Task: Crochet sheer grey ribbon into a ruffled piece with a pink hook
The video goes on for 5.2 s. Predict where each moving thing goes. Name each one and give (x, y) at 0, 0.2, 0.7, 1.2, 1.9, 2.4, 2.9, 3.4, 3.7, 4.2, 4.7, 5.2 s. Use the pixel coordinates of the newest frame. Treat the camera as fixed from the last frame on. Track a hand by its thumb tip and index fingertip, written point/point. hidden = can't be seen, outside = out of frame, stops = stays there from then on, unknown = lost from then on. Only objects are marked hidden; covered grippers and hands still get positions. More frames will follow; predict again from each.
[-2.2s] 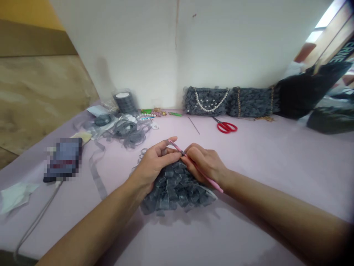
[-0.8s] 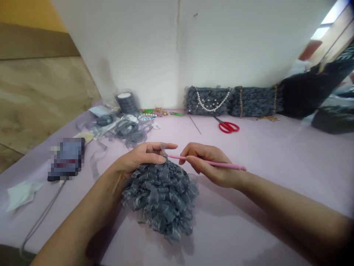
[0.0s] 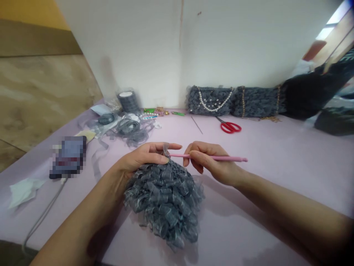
pink crochet hook: (207, 157) (210, 164) (204, 170) (206, 170) (207, 159) (207, 159) (206, 170) (210, 164) (205, 158) (207, 149) (211, 151) (211, 154)
grey ruffled crochet piece: (165, 199) (163, 201) (167, 201) (166, 199) (165, 201) (163, 201) (169, 202) (163, 200) (179, 198) (182, 185) (181, 185) (184, 188)
sheer grey ribbon strand: (96, 164) (97, 163) (96, 165) (96, 166) (97, 164) (97, 165) (97, 164) (96, 166) (97, 166) (96, 166) (100, 162) (104, 164)
left hand: (169, 161)/(180, 147) (167, 161)/(179, 147) (172, 164)/(181, 148) (169, 161)/(179, 146) (171, 164)/(180, 149) (166, 165)/(180, 150) (171, 163)/(181, 148) (164, 164)/(179, 150) (182, 166)/(189, 150) (183, 153)/(187, 151) (178, 153)/(182, 133) (187, 155)/(184, 138)
right hand: (189, 152)/(187, 166) (190, 159)/(187, 168) (187, 165)/(189, 172) (190, 167)/(193, 171) (188, 155)/(189, 168) (188, 154)/(191, 169) (189, 166)/(194, 173) (191, 162)/(194, 170) (187, 153)/(191, 167) (188, 144)/(201, 157) (192, 145)/(206, 157) (191, 147)/(206, 159)

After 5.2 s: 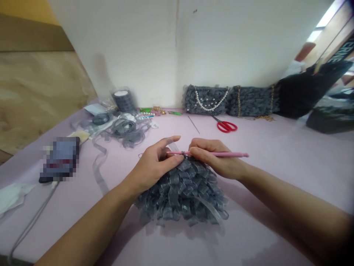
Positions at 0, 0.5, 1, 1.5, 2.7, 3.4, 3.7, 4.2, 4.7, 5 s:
pink crochet hook: (208, 154) (215, 151) (204, 176) (202, 165) (206, 156) (198, 167) (201, 167) (207, 162) (199, 159) (204, 151)
grey ruffled crochet piece: (181, 190) (180, 186) (173, 177) (174, 183) (173, 185) (178, 189) (169, 191) (161, 197) (181, 194) (177, 186)
left hand: (184, 156)/(180, 138) (177, 161)/(174, 133) (175, 157)/(175, 131) (176, 160)/(178, 143) (172, 148)/(177, 148) (181, 156)/(179, 139) (174, 157)/(175, 141) (164, 161)/(173, 150) (188, 162)/(187, 160) (176, 150)/(181, 149)
right hand: (188, 148)/(203, 159) (194, 147)/(198, 160) (183, 160)/(189, 166) (187, 159)/(189, 165) (184, 147)/(201, 159) (186, 160)/(191, 166) (187, 163)/(191, 167) (188, 160)/(189, 168) (181, 154)/(190, 163) (184, 144)/(200, 156)

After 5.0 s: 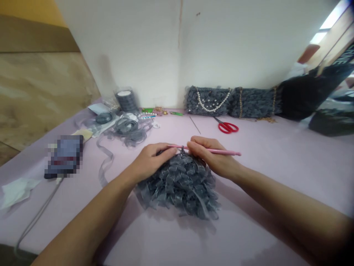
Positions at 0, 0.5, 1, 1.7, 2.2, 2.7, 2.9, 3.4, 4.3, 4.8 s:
pink crochet hook: (205, 150) (208, 152) (208, 154) (215, 154) (198, 176) (208, 165) (212, 160) (207, 155) (201, 167) (199, 165)
grey ruffled crochet piece: (178, 184) (180, 191) (181, 189) (179, 181) (172, 173) (169, 178) (170, 180) (175, 183) (177, 186) (177, 186)
sheer grey ribbon strand: (105, 163) (107, 160) (107, 161) (105, 162) (106, 160) (108, 158) (108, 157) (106, 160) (110, 162) (114, 161)
left hand: (178, 149)/(182, 148) (172, 150)/(179, 137) (184, 159)/(181, 136) (176, 158)/(173, 131) (177, 155)/(172, 130) (173, 156)/(175, 141) (171, 157)/(175, 142) (174, 147)/(178, 146) (184, 157)/(176, 133) (185, 156)/(179, 138)
right hand: (186, 143)/(200, 155) (190, 146)/(205, 158) (190, 148)/(203, 159) (195, 150)/(197, 163) (181, 159)/(189, 166) (188, 159)/(189, 165) (192, 154)/(189, 163) (185, 146)/(201, 157) (186, 159)/(193, 168) (185, 157)/(191, 163)

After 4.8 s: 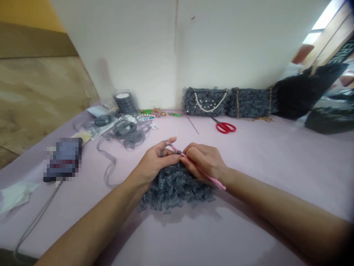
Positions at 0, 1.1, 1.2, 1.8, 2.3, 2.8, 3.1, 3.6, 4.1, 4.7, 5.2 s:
pink crochet hook: (196, 165) (205, 165) (204, 168) (207, 159) (199, 157) (203, 152) (203, 153) (206, 156) (213, 154) (211, 170) (206, 156)
grey ruffled crochet piece: (175, 186) (163, 202) (164, 202) (161, 207) (178, 190) (176, 183) (177, 189) (179, 185) (178, 183) (176, 176) (177, 182)
left hand: (182, 157)/(176, 139) (166, 168)/(176, 151) (167, 167)/(176, 149) (163, 169)/(174, 158) (184, 163)/(184, 154) (164, 150)/(173, 146) (170, 154)/(177, 138) (178, 157)/(176, 133) (175, 160)/(173, 137) (172, 157)/(171, 134) (177, 158)/(176, 140)
right hand: (182, 158)/(188, 163) (185, 163)/(185, 168) (184, 166)/(188, 171) (187, 159)/(184, 166) (180, 152)/(191, 162) (185, 145)/(200, 157) (185, 147)/(199, 158) (183, 152)/(198, 161) (189, 150)/(197, 164) (190, 158)/(199, 168) (186, 147)/(196, 159)

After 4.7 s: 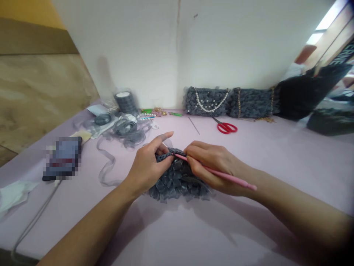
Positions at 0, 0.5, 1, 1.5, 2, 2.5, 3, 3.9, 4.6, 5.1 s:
pink crochet hook: (213, 171) (208, 156) (217, 160) (200, 182) (199, 164) (214, 158) (202, 162) (196, 167) (197, 167) (206, 168)
grey ruffled crochet piece: (177, 177) (179, 183) (177, 180) (173, 174) (171, 182) (170, 181) (176, 187) (176, 186) (176, 190) (169, 190)
sheer grey ribbon strand: (110, 163) (110, 163) (110, 163) (110, 163) (106, 156) (106, 156) (109, 157) (108, 158) (111, 157) (106, 156)
left hand: (173, 157)/(172, 133) (178, 159)/(177, 139) (174, 157)/(173, 135) (173, 157)/(173, 134) (178, 160)/(179, 145) (171, 161)/(177, 148) (180, 166)/(185, 156) (182, 155)/(180, 141) (186, 157)/(182, 143) (172, 160)/(176, 144)
right hand: (192, 159)/(201, 169) (188, 148)/(198, 159) (193, 155)/(197, 165) (180, 164)/(188, 172) (185, 160)/(191, 166) (191, 156)/(189, 164) (185, 152)/(200, 162) (183, 156)/(190, 163) (184, 157)/(191, 164) (189, 164)/(192, 169)

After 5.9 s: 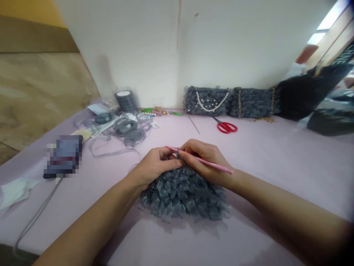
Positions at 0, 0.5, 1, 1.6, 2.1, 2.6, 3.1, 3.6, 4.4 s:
pink crochet hook: (199, 159) (205, 151) (211, 151) (218, 153) (215, 157) (194, 165) (210, 161) (207, 153) (200, 166)
grey ruffled crochet piece: (183, 194) (179, 183) (181, 186) (177, 180) (176, 174) (176, 183) (168, 179) (176, 179) (178, 186)
left hand: (187, 163)/(187, 158) (165, 142)/(168, 130) (179, 158)/(174, 129) (173, 156)/(168, 126) (171, 154)/(167, 125) (180, 151)/(172, 138) (169, 155)/(168, 135) (173, 146)/(175, 139) (182, 156)/(177, 136)
right hand: (180, 155)/(188, 162) (188, 142)/(200, 157) (190, 146)/(206, 159) (195, 149)/(195, 163) (191, 149)/(194, 161) (183, 155)/(189, 163) (190, 157)/(187, 163) (184, 146)/(199, 157) (186, 160)/(192, 166)

